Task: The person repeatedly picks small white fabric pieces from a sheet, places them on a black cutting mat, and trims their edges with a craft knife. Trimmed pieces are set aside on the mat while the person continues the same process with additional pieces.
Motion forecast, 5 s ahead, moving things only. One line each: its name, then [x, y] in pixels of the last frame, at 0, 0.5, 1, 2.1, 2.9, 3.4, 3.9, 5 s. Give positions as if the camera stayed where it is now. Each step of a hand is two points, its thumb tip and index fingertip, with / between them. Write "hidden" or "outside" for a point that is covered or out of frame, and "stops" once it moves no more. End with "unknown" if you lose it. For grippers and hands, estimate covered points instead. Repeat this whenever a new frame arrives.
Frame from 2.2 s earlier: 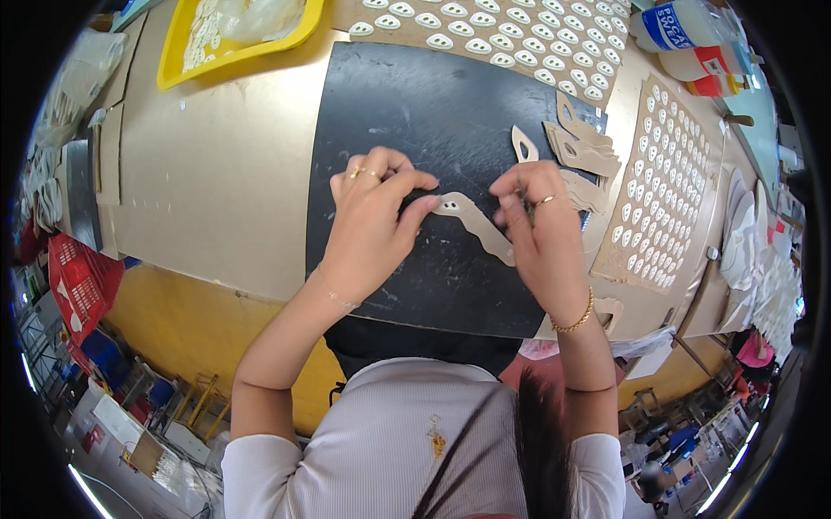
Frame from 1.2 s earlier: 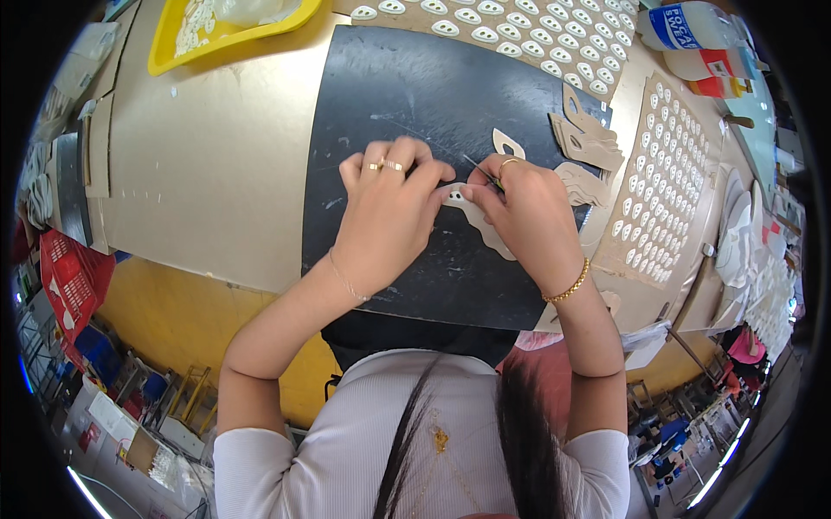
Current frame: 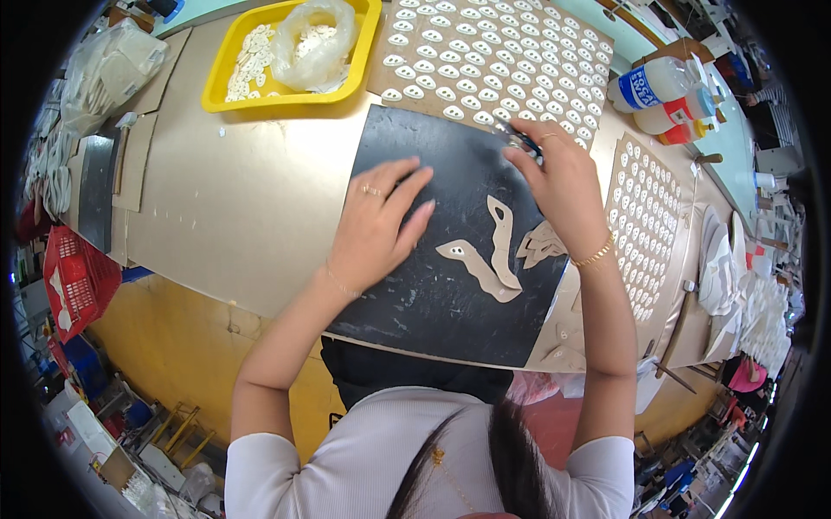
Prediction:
tan U-shaped fabric piece: [493, 275] [493, 275] [493, 275] [493, 275] [493, 275] [493, 275] [502, 272] [496, 243]
green and blue thread snips: [519, 138] [470, 121] [472, 120] [445, 111] [475, 219] [509, 236] [520, 231] [492, 208]
small white two-hole piece: [456, 112] [456, 112] [456, 112] [438, 109] [459, 206] [458, 208] [457, 207] [450, 206]
left hand: [426, 210]/[428, 175] [440, 136]/[436, 123] [435, 137]/[434, 123] [429, 128]/[429, 103] [441, 217]/[442, 197] [445, 214]/[446, 196] [445, 218]/[448, 203] [411, 235]/[421, 214]
right hand: [509, 153]/[517, 135] [480, 127]/[486, 133] [472, 127]/[473, 116] [460, 113]/[462, 111] [471, 224]/[480, 220] [491, 237]/[505, 225] [497, 231]/[522, 223] [466, 218]/[470, 209]

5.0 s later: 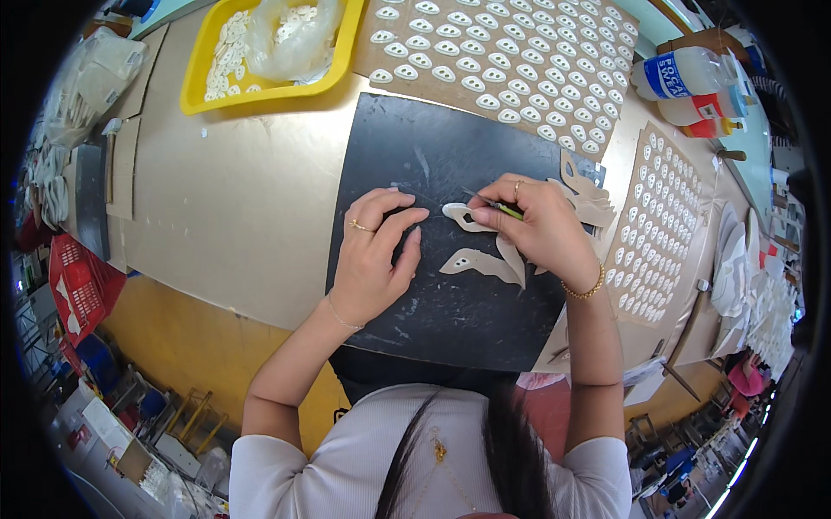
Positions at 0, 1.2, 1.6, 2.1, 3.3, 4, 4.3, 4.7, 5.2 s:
tan U-shaped fabric piece: [504, 257] [505, 250] [502, 242] [509, 239] stops
green and blue thread snips: [500, 206] [464, 199] [487, 191] [480, 197] [473, 196] [471, 197] [471, 197] [471, 196] [479, 195]
left hand: [411, 236]/[421, 214] [417, 255]/[438, 225] [422, 245]/[439, 220] [423, 250]/[445, 224] [420, 244]/[439, 216] [438, 227]/[437, 203] [432, 218]/[435, 201] [428, 262]/[444, 229] [432, 259]/[444, 222]
right hand: [471, 218]/[476, 206] [455, 209]/[463, 201] [472, 212]/[484, 193] [472, 215]/[479, 197] [474, 208]/[482, 196] [476, 209]/[485, 197] [475, 211]/[486, 198] [474, 209]/[486, 196] [487, 203]/[488, 190]

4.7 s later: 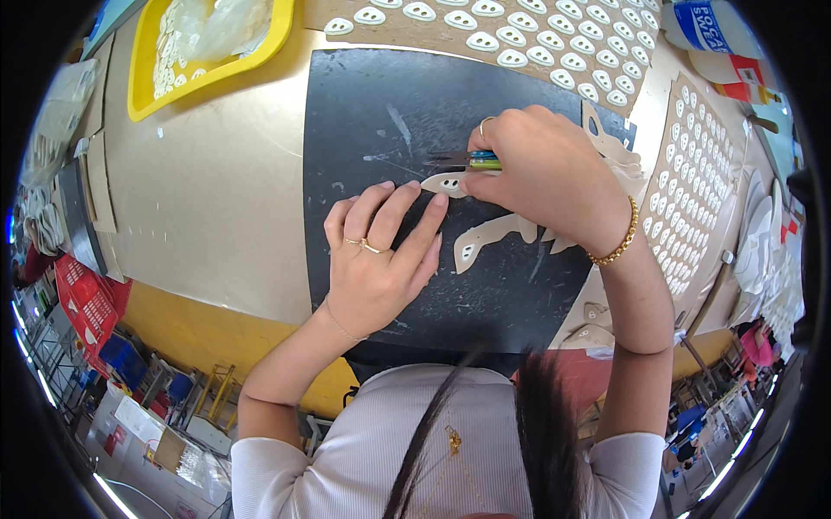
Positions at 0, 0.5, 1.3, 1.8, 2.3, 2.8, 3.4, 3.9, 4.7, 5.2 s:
tan U-shaped fabric piece: [519, 224] [518, 223] [511, 168] [509, 158] [493, 145] [453, 109] [462, 98] [487, 151] [494, 149] [495, 151]
green and blue thread snips: [470, 160] [481, 159] [477, 270] hidden hidden hidden hidden hidden hidden hidden
small white two-hole piece: [449, 183] [454, 182] [459, 180] [456, 177] [443, 174] hidden hidden [445, 167] [450, 163] [452, 166]
left hand: [424, 239]/[439, 202] [428, 237]/[439, 193] [429, 235]/[441, 193] [424, 230]/[441, 188] [405, 220]/[435, 175] [373, 194]/[392, 159] [365, 169]/[396, 133] [394, 200]/[427, 161] [408, 207]/[440, 173] [407, 207]/[443, 177]
right hand: [475, 175]/[489, 158] [490, 168]/[491, 152] [482, 242]/[479, 236] [484, 230]/[484, 222] [467, 226]/[462, 210] [400, 182]/[404, 172] [431, 167]/[417, 153] [507, 209]/[490, 186] [493, 220]/[469, 178] [489, 225]/[469, 180]

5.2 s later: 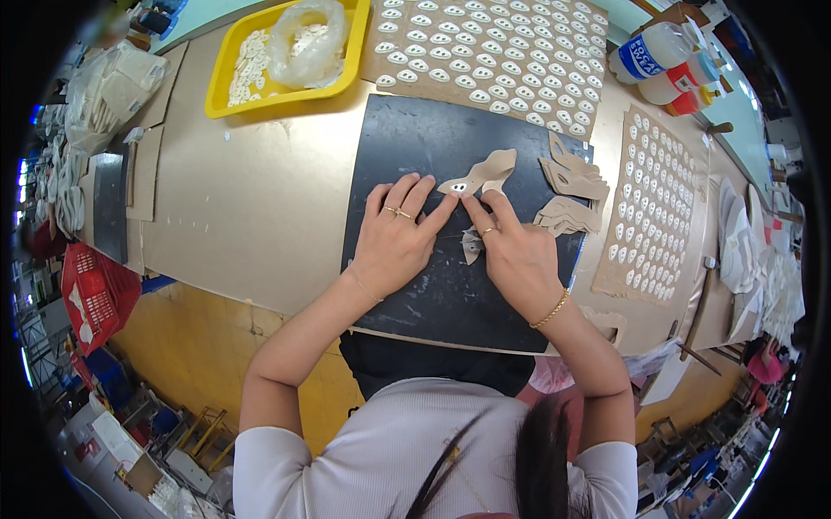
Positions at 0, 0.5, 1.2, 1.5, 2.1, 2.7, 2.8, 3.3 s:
tan U-shaped fabric piece: [490, 175] [491, 181] [499, 213] [510, 242] [557, 257] [554, 290] [547, 307] [525, 352]
green and blue thread snips: hidden hidden [527, 190] [559, 244] [580, 325] [595, 320] [589, 330] [537, 396]
small white two-hole piece: [458, 187] [459, 190] [460, 191] [488, 196] hidden hidden hidden hidden
left hand: [423, 222]/[452, 194] [443, 189]/[447, 178] [445, 174]/[443, 163] [431, 158]/[434, 151] [465, 243]/[479, 268] [528, 315]/[533, 298] [521, 316]/[527, 305] [468, 303]/[477, 288]
right hand: [488, 234]/[471, 197] [493, 230]/[480, 194] [496, 191]/[516, 183] [513, 244]/[526, 232] [551, 312]/[566, 291] [573, 315]/[561, 283] [563, 326]/[558, 294] [526, 385]/[532, 373]

